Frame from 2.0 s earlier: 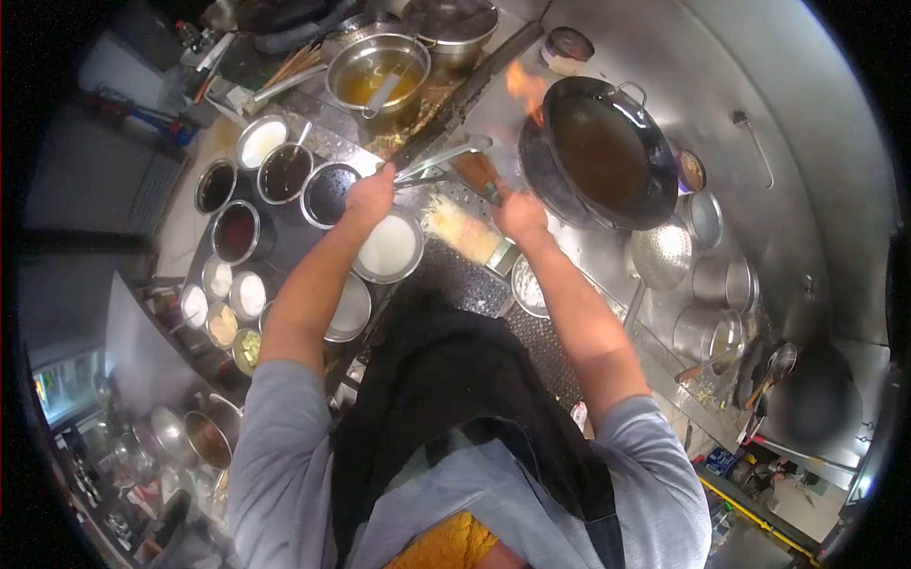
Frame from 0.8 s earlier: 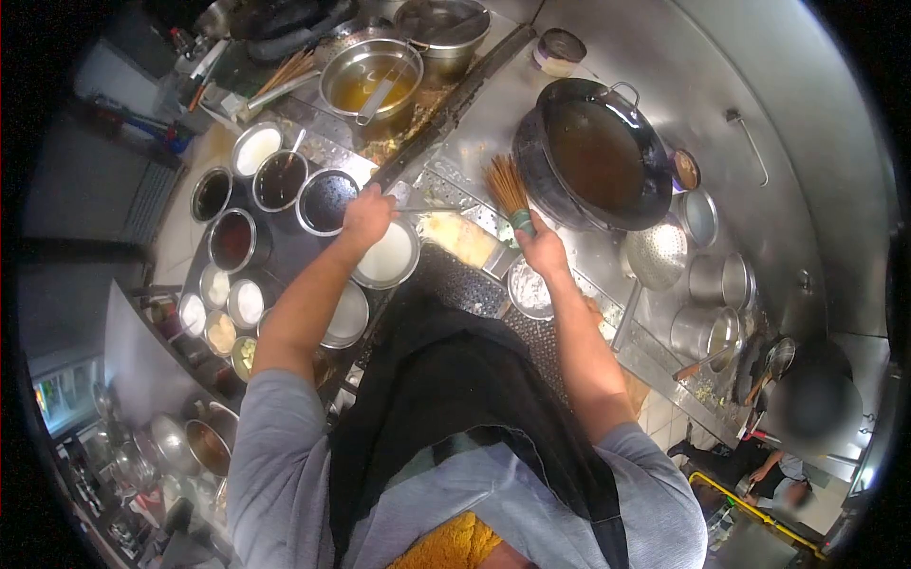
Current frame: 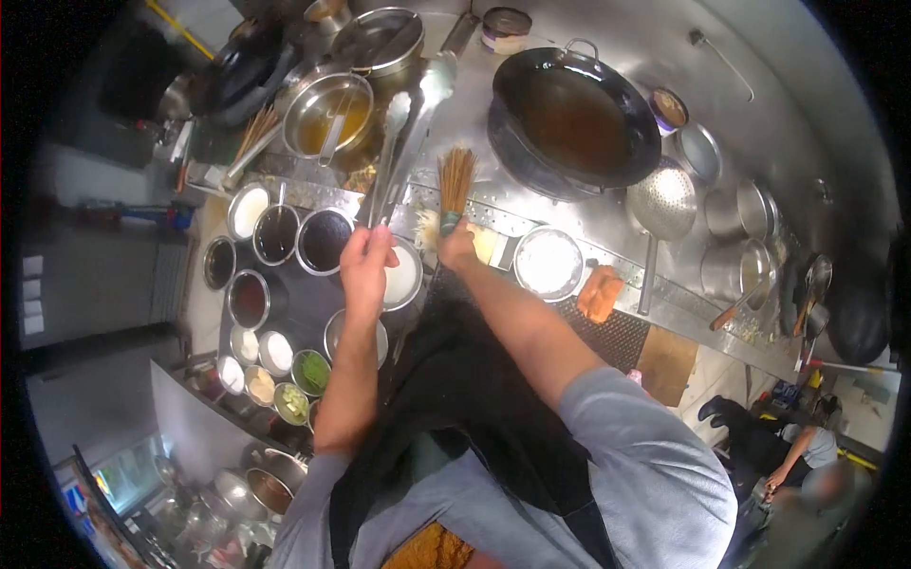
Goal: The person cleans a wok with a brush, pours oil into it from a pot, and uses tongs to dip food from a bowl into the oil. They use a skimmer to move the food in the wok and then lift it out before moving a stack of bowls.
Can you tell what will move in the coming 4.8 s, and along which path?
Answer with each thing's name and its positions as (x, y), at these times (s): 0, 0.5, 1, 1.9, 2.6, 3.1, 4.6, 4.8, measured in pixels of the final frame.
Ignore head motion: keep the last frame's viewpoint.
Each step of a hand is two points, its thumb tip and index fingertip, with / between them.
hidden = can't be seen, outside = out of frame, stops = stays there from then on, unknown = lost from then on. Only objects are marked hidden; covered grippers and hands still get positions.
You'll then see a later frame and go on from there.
metal tongs: (397, 159) (292, 153) (488, 202) (686, 346) (745, 308) (786, 180) (745, 271) (760, 280)
steel bowl of white battered food: (548, 263) (548, 263) (549, 262) (658, 296) (666, 277) (658, 229) (710, 262) (711, 261)
left hand: (380, 225)/(387, 238) (337, 284)/(338, 208) (541, 313)/(520, 202) (660, 351)/(683, 332) (725, 320)/(749, 295) (768, 170)/(790, 139) (736, 264)/(747, 243) (754, 275)/(765, 255)
right hand: (438, 231)/(469, 215) (518, 320)/(515, 305) (568, 282)/(565, 280) (672, 332)/(667, 334) (680, 309)/(674, 309) (673, 265)/(668, 258) (719, 296)/(715, 299) (720, 294)/(717, 292)

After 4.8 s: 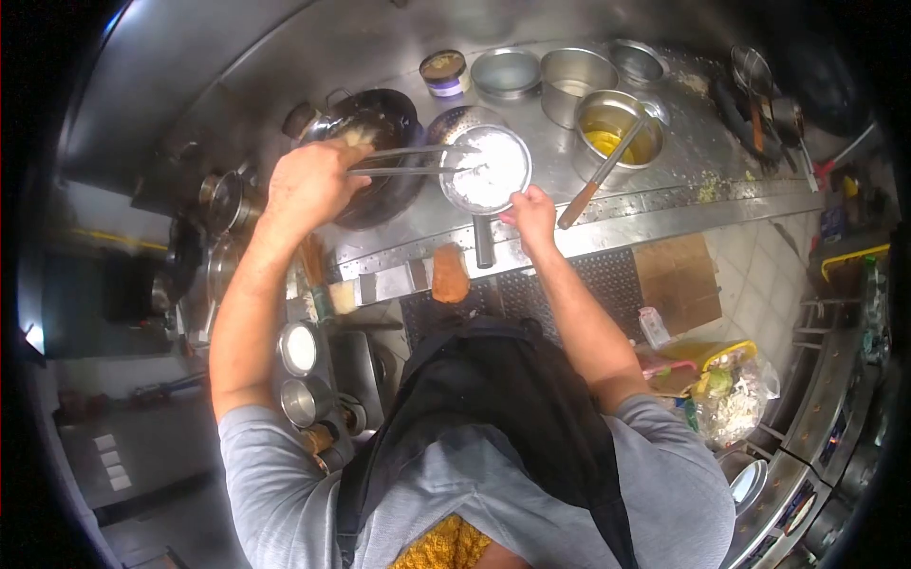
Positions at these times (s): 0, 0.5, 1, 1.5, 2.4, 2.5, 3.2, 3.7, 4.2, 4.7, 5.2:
metal tongs: (410, 161) (338, 116) (262, 77) (342, 134) (294, 92) (268, 87) (285, 157) (374, 162) (302, 127) (284, 119) (318, 129)
steel bowl of white battered food: (485, 169) (461, 161) (445, 154) (439, 156) (455, 161) (459, 161) (465, 167) (458, 166) (458, 167) (459, 171) (466, 172)
left hand: (362, 178)/(366, 147) (275, 149)/(274, 113) (208, 127)/(204, 93) (302, 155)/(303, 126) (238, 136)/(234, 99) (210, 137)/(204, 104) (282, 175)/(271, 170) (339, 178)/(340, 150) (253, 163)/(248, 131) (250, 147)/(243, 128) (298, 156)/(285, 140)
right hand: (513, 191)/(508, 192) (490, 181)/(484, 179) (472, 171)/(468, 168) (471, 173)/(468, 177) (486, 179)/(481, 176) (489, 180)/(484, 177) (495, 186)/(489, 185) (491, 184)/(486, 187) (489, 185)/(483, 183) (486, 189)/(481, 187) (494, 191)/(489, 191)

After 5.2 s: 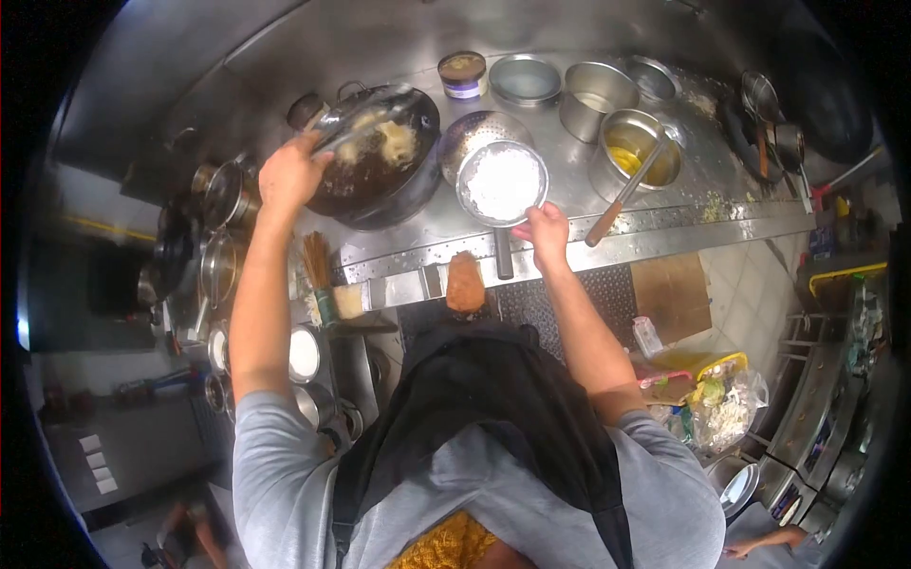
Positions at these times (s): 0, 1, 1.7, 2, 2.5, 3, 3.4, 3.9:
metal tongs: (350, 122) (382, 154) (266, 101) (269, 136) (324, 141) (449, 202) (443, 201) (389, 169)
steel bowl of white battered food: (503, 184) (484, 179) (470, 174) (484, 177) (496, 185) (502, 189) (504, 190) (478, 184)
left hand: (326, 151)/(311, 132) (327, 183)/(327, 145) (211, 159)/(200, 124) (232, 172)/(220, 151) (304, 175)/(292, 157) (411, 218)/(414, 186) (397, 216)/(401, 184) (336, 193)/(335, 158)
right hand: (530, 205)/(524, 205) (516, 199)/(509, 197) (501, 196)/(496, 191) (513, 201)/(508, 198) (526, 207)/(520, 207) (532, 209)/(528, 215) (532, 209)/(527, 213) (509, 204)/(502, 204)

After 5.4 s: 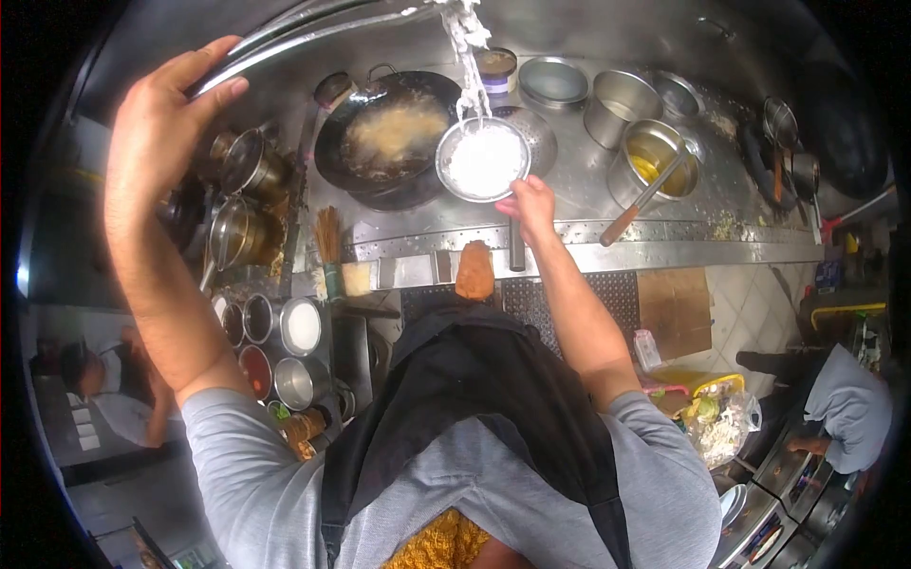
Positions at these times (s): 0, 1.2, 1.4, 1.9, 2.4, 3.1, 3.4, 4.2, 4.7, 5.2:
metal tongs: (320, 28) (319, 152) (311, 147) (426, 175) (434, 167) (324, 95) (367, 140) (457, 174) (424, 150) (346, 121)
steel bowl of white battered food: (483, 159) (510, 180) (510, 181) (508, 177) (512, 179) (490, 171) (505, 179) (517, 182) (507, 177) (498, 173)
left hand: (234, 83)/(229, 40) (293, 172)/(284, 160) (293, 169)/(284, 159) (382, 187)/(386, 155) (389, 181)/(394, 150) (278, 119)/(275, 87) (338, 152)/(334, 135) (416, 186)/(417, 155) (373, 172)/(370, 140) (316, 141)/(311, 125)
right hand: (515, 180)/(508, 179) (541, 203)/(535, 200) (540, 204)/(533, 201) (539, 199)/(535, 203) (541, 201)/(534, 200) (518, 191)/(513, 188) (533, 200)/(527, 198) (548, 203)/(542, 204) (537, 199)/(530, 197) (529, 196)/(522, 193)

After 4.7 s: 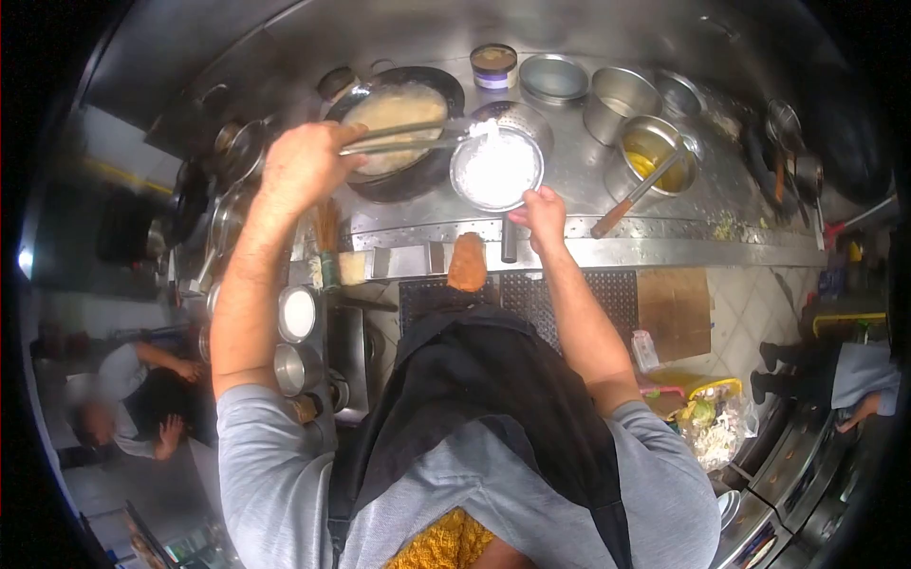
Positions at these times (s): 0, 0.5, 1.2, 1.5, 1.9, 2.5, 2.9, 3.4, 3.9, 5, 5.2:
metal tongs: (408, 137) (341, 112) (442, 172) (442, 167) (380, 106) (370, 125) (433, 154) (409, 140) (346, 87) (448, 175) (447, 177)
steel bowl of white battered food: (497, 168) (475, 160) (499, 163) (505, 164) (489, 155) (488, 159) (491, 158) (486, 156) (472, 148) (491, 170) (504, 173)
left hand: (359, 157)/(357, 127) (311, 130)/(308, 115) (400, 181)/(407, 151) (400, 174)/(406, 148) (329, 127)/(327, 98) (347, 147)/(341, 129) (398, 167)/(397, 141) (372, 157)/(371, 131) (317, 104)/(311, 91) (414, 189)/(412, 162) (412, 191)/(409, 166)

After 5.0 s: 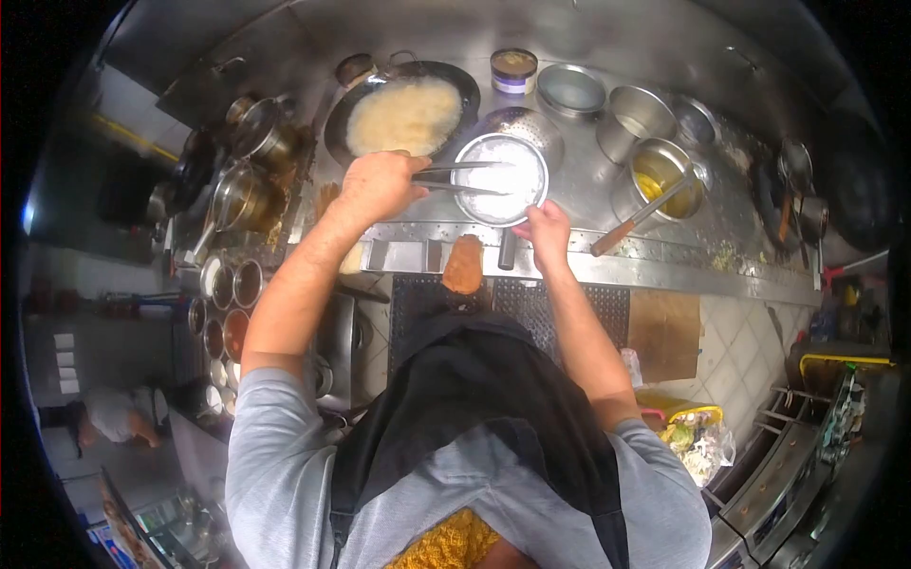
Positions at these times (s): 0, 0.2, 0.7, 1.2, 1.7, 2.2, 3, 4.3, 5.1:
metal tongs: (455, 178) (454, 180) (414, 194) (344, 122) (336, 127) (373, 187) (558, 223) (583, 84) (579, 93)
steel bowl of white battered food: (500, 179) (512, 184) (473, 190) (412, 186) (394, 201) (530, 372) outside hidden hidden
left hand: (419, 188)/(421, 160) (418, 191)/(417, 164) (375, 199)/(378, 174) (311, 134)/(314, 114) (314, 162)/(307, 144) (349, 234)/(346, 210) (503, 275)/(513, 258) (532, 194)/(531, 186) (402, 387)/(405, 393)
right hand: (531, 204)/(525, 204) (536, 207)/(530, 208) (508, 209)/(510, 220) (471, 203)/(467, 203) (474, 228)/(473, 222) (538, 368)/(535, 367) (532, 422)/(537, 418) (586, 120)/(588, 123) (582, 111)/(589, 110)

